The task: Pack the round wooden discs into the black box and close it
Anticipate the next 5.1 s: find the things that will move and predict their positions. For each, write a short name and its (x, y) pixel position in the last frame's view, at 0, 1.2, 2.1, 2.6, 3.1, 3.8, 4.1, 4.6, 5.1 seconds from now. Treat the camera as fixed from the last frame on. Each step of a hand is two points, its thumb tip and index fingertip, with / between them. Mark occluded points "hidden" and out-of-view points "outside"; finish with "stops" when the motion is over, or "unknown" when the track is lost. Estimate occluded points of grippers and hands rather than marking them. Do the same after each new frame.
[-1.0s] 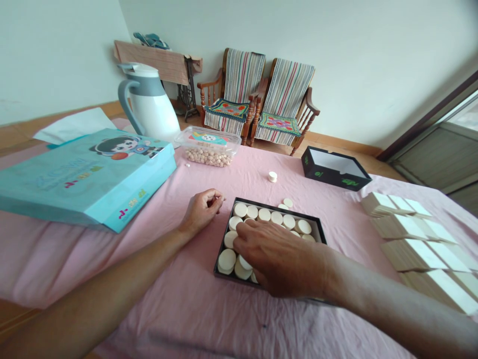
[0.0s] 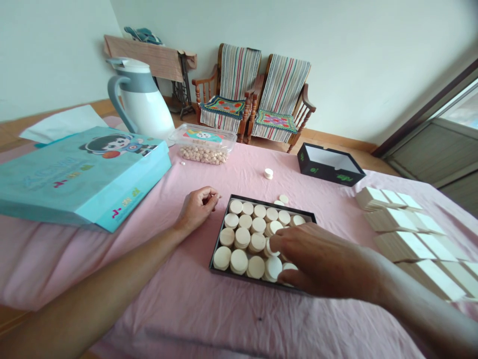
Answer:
round wooden disc: (284, 198) (284, 198) (284, 196) (296, 193) (305, 250) (314, 277) (314, 276) (317, 278) (318, 243)

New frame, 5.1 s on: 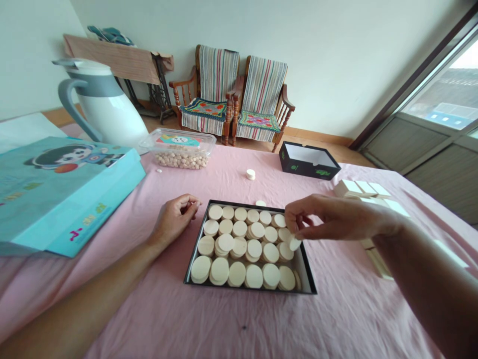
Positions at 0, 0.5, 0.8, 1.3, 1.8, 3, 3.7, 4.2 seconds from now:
round wooden disc: (295, 242) (280, 220) stops
small stack of wooden discs: (250, 175) (250, 175) (250, 175) (250, 174) (254, 180) (299, 264) (290, 262) (219, 227)
left hand: (201, 204)/(201, 207) (202, 204)/(201, 207) (201, 204)/(201, 207) (205, 207)/(208, 208) (206, 206)/(209, 212) stops
right hand: (299, 238)/(302, 241) (291, 225)/(287, 231) (290, 217)/(284, 223) (259, 180)/(251, 175) (256, 180)/(252, 179) (299, 275)/(289, 265) (290, 273)/(281, 262) (216, 240)/(216, 226)

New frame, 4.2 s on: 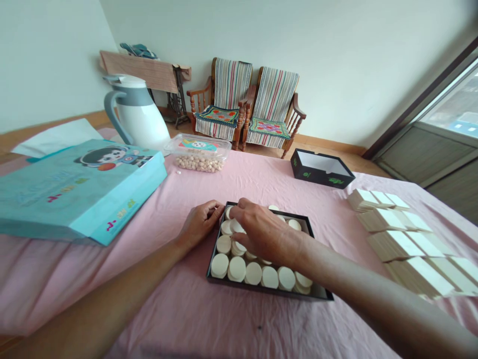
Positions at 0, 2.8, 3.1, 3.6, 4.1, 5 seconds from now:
black box base: (267, 249) (224, 245) (243, 245) (248, 249) stops
round wooden disc: (273, 207) (285, 208) (272, 205) (229, 239) (233, 220) (222, 226)
left hand: (225, 207)/(227, 214) (198, 199)/(195, 212) (209, 200)/(203, 213) stops
right hand: (235, 238)/(234, 225) (285, 208)/(285, 208) (273, 206)/(268, 204) (234, 245)/(226, 237) (230, 220)/(237, 219) (232, 218)/(221, 224)

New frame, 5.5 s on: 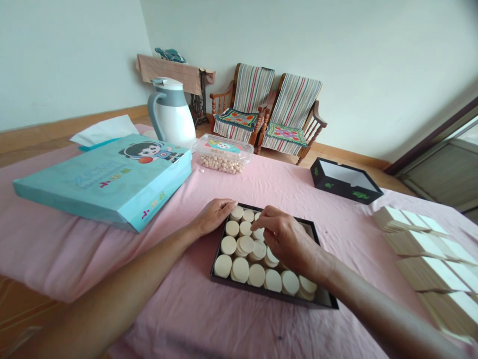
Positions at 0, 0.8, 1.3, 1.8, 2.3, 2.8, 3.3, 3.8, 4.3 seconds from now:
right hand: (271, 231)/(252, 234) (281, 252)/(261, 258) (267, 271)/(255, 271) (301, 220)/(291, 214) (320, 229)/(311, 228) (320, 237)/(305, 234) (325, 241)/(307, 237) (324, 240)/(307, 242) (326, 239)/(315, 251)

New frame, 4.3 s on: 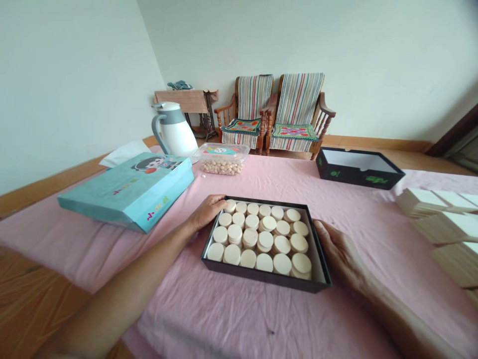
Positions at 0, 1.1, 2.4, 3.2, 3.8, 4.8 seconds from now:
left hand: (230, 205)/(228, 210) (222, 197)/(221, 211) (230, 209)/(232, 206) (228, 208)/(231, 203) (230, 209)/(229, 204) (220, 203)/(219, 197)
right hand: (317, 226)/(310, 241) (341, 211)/(328, 215) (323, 218)/(318, 218) stops

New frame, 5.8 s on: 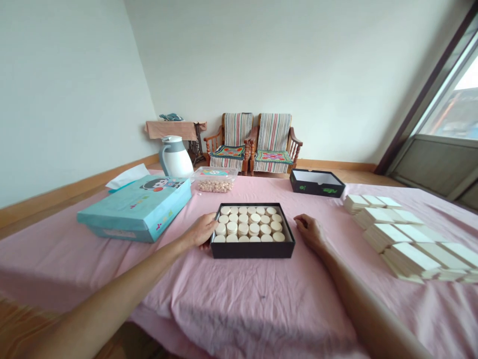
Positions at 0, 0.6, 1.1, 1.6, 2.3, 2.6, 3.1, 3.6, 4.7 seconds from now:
black box base: (252, 229) (255, 216) (256, 215) (256, 225) stops
black box lid with green print: (317, 182) (317, 182) (315, 181) (305, 169) (253, 182) (253, 191) (258, 197) (258, 202) (257, 208)
left hand: (220, 223)/(222, 226) (227, 205)/(229, 215) (224, 203)/(232, 208) (218, 201)/(220, 201) (221, 175)/(230, 179) (231, 178)/(232, 184) (234, 181)/(230, 188) (234, 189)/(229, 196) (233, 199)/(238, 203)
right hand: (298, 222)/(294, 221) (298, 206)/(295, 206) (290, 184)/(294, 181) (296, 173)/(299, 173) (295, 172)/(287, 177) (280, 183)/(280, 189) (288, 192)/(294, 200) (285, 197)/(285, 204) (284, 204)/(282, 212)

